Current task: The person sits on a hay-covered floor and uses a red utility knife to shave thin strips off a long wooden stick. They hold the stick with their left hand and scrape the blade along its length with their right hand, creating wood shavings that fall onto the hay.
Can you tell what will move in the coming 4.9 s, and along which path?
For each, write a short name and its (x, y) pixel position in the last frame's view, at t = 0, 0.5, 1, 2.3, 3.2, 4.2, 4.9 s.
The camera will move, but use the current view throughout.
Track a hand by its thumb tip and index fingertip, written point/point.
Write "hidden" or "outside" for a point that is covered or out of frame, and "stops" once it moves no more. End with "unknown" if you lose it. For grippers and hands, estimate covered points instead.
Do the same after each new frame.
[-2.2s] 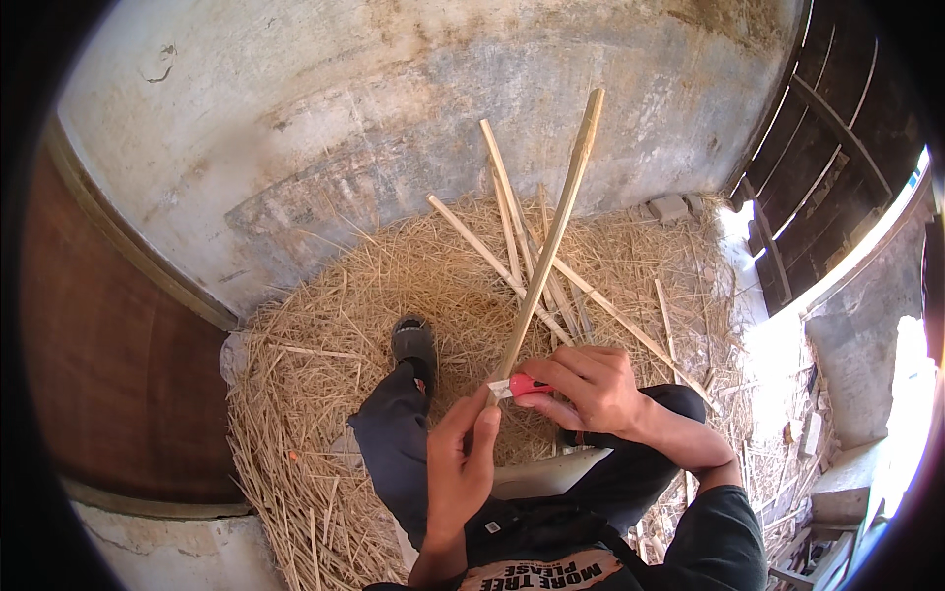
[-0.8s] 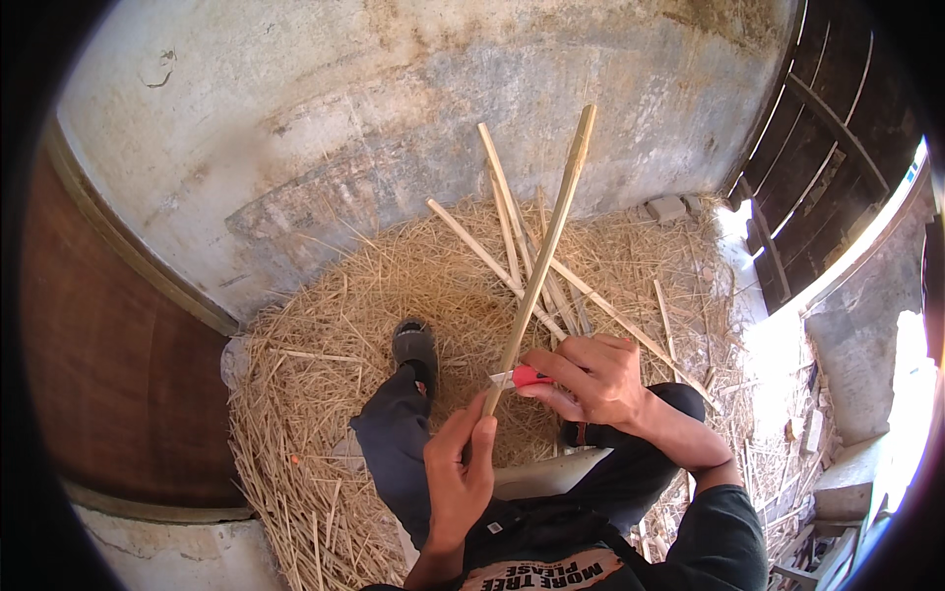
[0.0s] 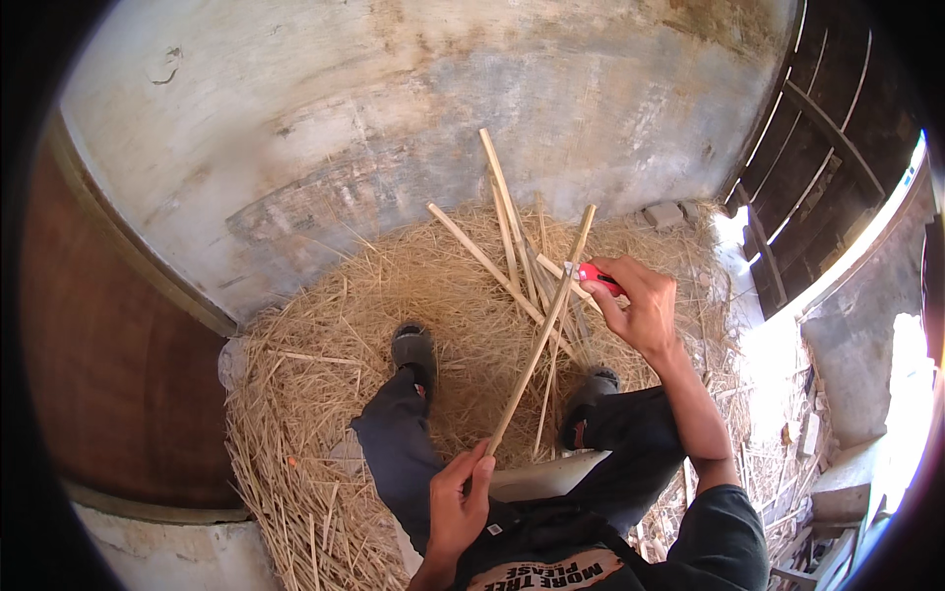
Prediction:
left hand: (489, 460)/(490, 440) (487, 463)/(493, 442) (485, 462)/(485, 439) (483, 473)/(492, 455) (480, 468)/(491, 448) (475, 472)/(466, 449) (480, 471)/(494, 455)

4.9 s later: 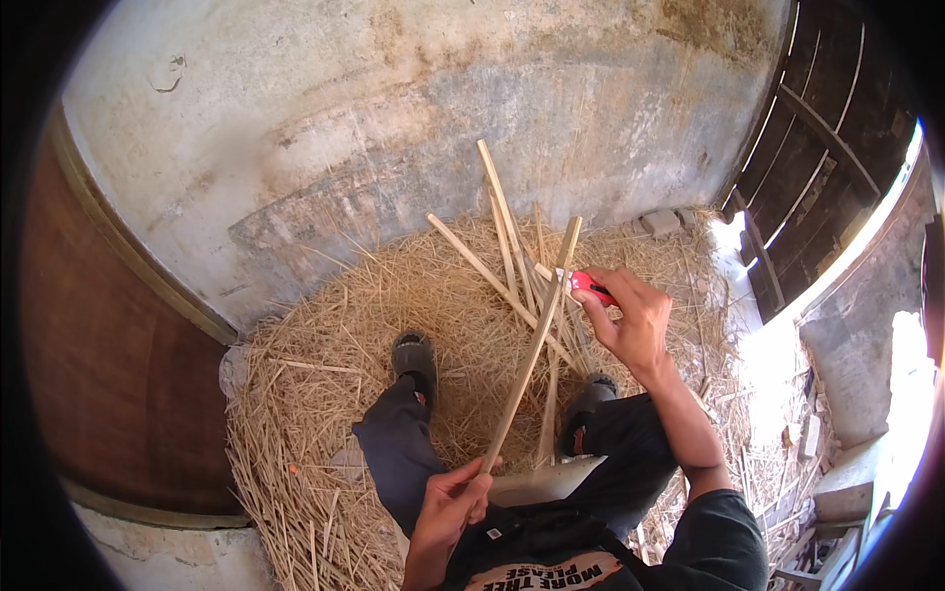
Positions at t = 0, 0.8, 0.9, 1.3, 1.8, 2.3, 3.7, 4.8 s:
long flat bamboo stick: (518, 384) (504, 386) (505, 386) (504, 387) (493, 380) (499, 398) (488, 409) (473, 424)
red utility knife: (588, 285) (585, 282) (585, 281) (584, 302) (609, 263) (601, 277) (601, 314) (695, 268)
left hand: (481, 474)/(495, 459) (476, 466)/(467, 441) (477, 467)/(472, 444) (477, 459)/(487, 446) (477, 441)/(463, 427) (504, 430)/(478, 400) (486, 434)/(476, 402) (458, 449)/(449, 426)
right hand: (576, 292)/(587, 273) (574, 290)/(586, 272) (574, 289)/(586, 271) (563, 313)/(567, 301) (592, 259)/(577, 248) (574, 282)/(575, 272) (588, 327)/(579, 312) (679, 276)/(674, 292)

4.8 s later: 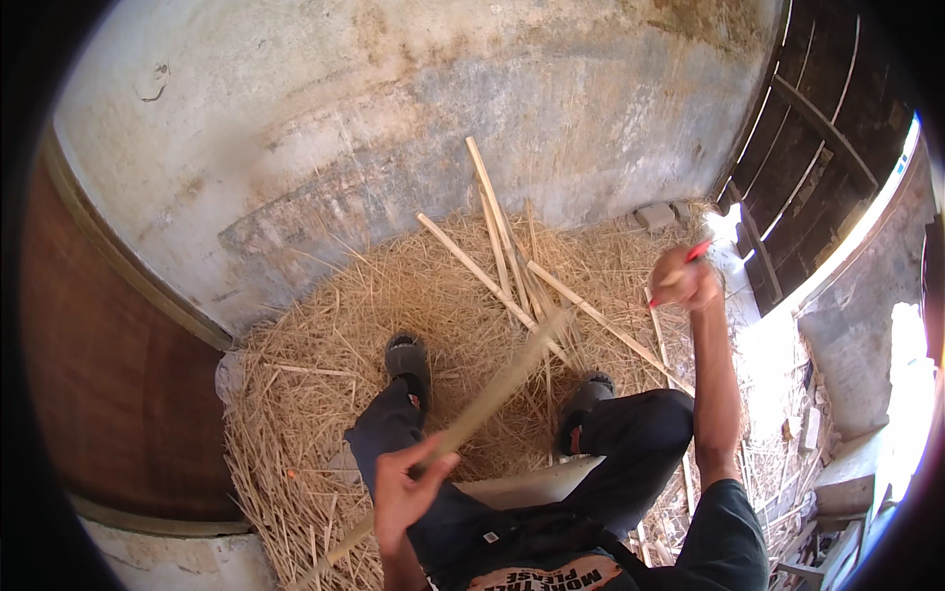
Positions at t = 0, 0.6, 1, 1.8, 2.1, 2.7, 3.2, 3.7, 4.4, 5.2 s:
long flat bamboo stick: (461, 431) (477, 418) (498, 423) (484, 411) (484, 412) (484, 407) (479, 411) (472, 415) (468, 416) (482, 416)
red utility knife: (684, 264) (636, 262) (606, 300) (544, 353) (535, 357) (538, 344) (536, 331) (529, 339) (581, 312) (558, 330)
left hand: (446, 457)/(437, 434) (457, 461)/(471, 441) (475, 458)/(501, 441) (482, 423)/(480, 437) (488, 422)/(481, 432) (483, 421)/(480, 429) (478, 428)/(475, 436) (476, 433)/(474, 449) (477, 434)/(466, 442) (491, 434)/(479, 445)
right hand: (667, 273)/(662, 289) (602, 259)/(597, 245) (555, 308)/(542, 307) (538, 366)/(537, 338) (531, 374)/(531, 340) (535, 358)/(530, 329) (534, 348)/(538, 317) (526, 351)/(525, 322) (550, 321)/(553, 297) (534, 345)/(537, 334)

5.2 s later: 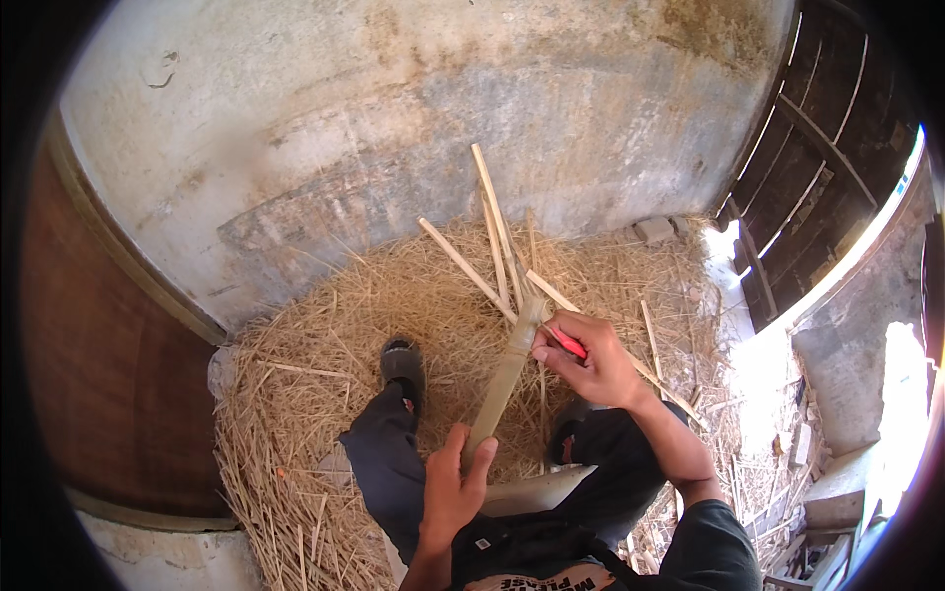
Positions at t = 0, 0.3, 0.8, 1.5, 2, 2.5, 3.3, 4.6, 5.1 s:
long flat bamboo stick: (484, 423) (486, 423) (479, 427) (490, 443) (496, 450) (475, 440) (488, 452) (481, 445) (478, 446)
red utility knife: (565, 341) (574, 344) (571, 343) (563, 367) (592, 347) (588, 336) (625, 347) (548, 377) (537, 373)
left hand: (492, 441)/(479, 451) (486, 447)/(478, 459) (485, 446)/(475, 455) (496, 457)/(482, 461) (492, 470)/(485, 479) (480, 454)/(472, 460) (482, 470)/(471, 479) (473, 462)/(475, 480) (468, 462)/(470, 482)
right hand: (540, 355)/(544, 344) (540, 359)/(544, 352) (537, 362)/(538, 353) (552, 380)/(553, 369) (584, 383)/(592, 388) (554, 358)/(559, 346) (615, 379)/(606, 386) (538, 394)/(543, 361) (533, 387)/(539, 359)

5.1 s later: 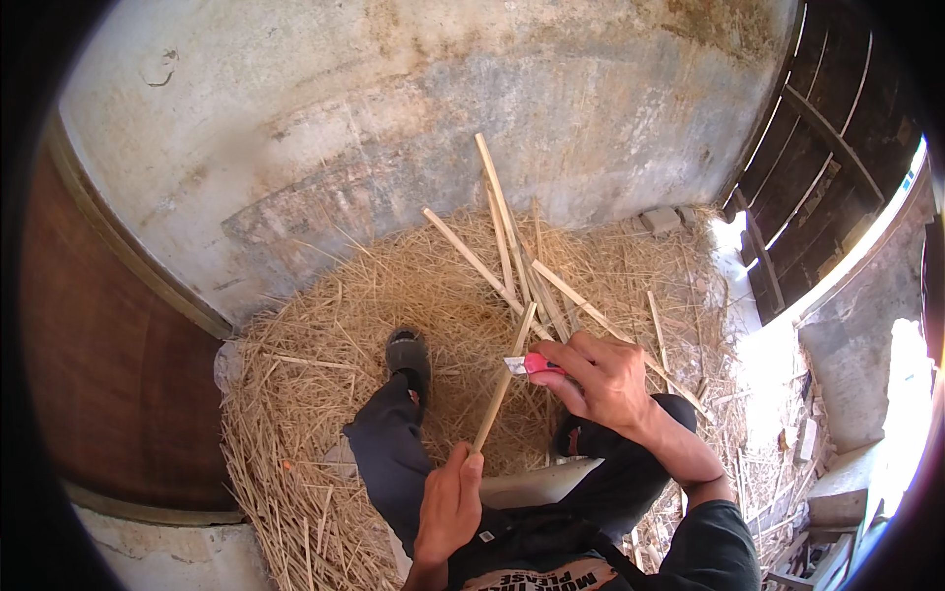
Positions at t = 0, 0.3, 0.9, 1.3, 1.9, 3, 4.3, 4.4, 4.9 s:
long flat bamboo stick: (481, 437) (488, 448) (483, 447) (488, 450) (493, 454) (497, 485) (486, 462) (484, 459) (486, 450)
red utility knife: (540, 363) (577, 307) (557, 375) (566, 342) (561, 381) (678, 241) (630, 291) (596, 313) (579, 303)
left hand: (471, 453)/(473, 474) (476, 472)/(480, 491) (473, 461)/(476, 483) (482, 468)/(483, 484) (482, 470)/(489, 489) (473, 496)/(479, 521) (471, 480)/(480, 504) (464, 460)/(484, 497) (474, 429)/(501, 464)
right hand: (537, 378)/(542, 349) (592, 309)/(596, 289) (547, 389)/(555, 361) (560, 351)/(565, 331) (552, 394)/(560, 366) (661, 255)/(661, 250) (625, 293)/(620, 287) (593, 323)/(587, 309) (539, 328)/(533, 317)

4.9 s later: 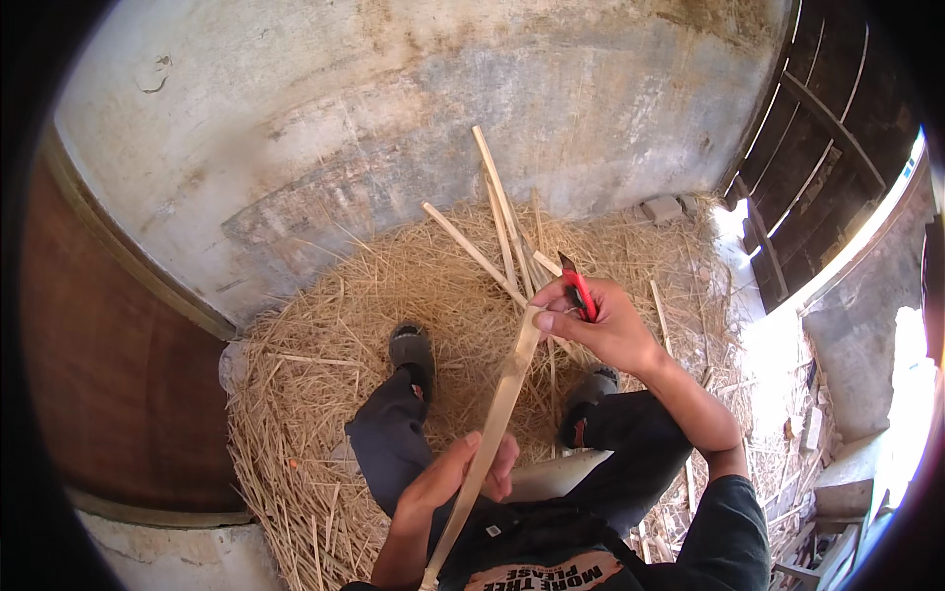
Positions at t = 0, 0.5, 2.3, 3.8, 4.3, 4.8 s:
long flat bamboo stick: (489, 443) (492, 425) (520, 419) (498, 422) (500, 406) (500, 404)
red utility knife: (580, 293) (582, 302) (642, 249) (580, 330) (537, 371) (539, 366)
left hand: (477, 422)/(505, 457) (525, 346)/(533, 377) (536, 409)/(539, 422) (502, 413)/(513, 423) (502, 405)/(506, 409) (501, 404)/(505, 408)
right hand: (540, 319)/(534, 308) (573, 312)/(578, 289) (634, 252)/(634, 249) (567, 338)/(572, 317) (532, 387)/(539, 359) (533, 380)/(542, 354)

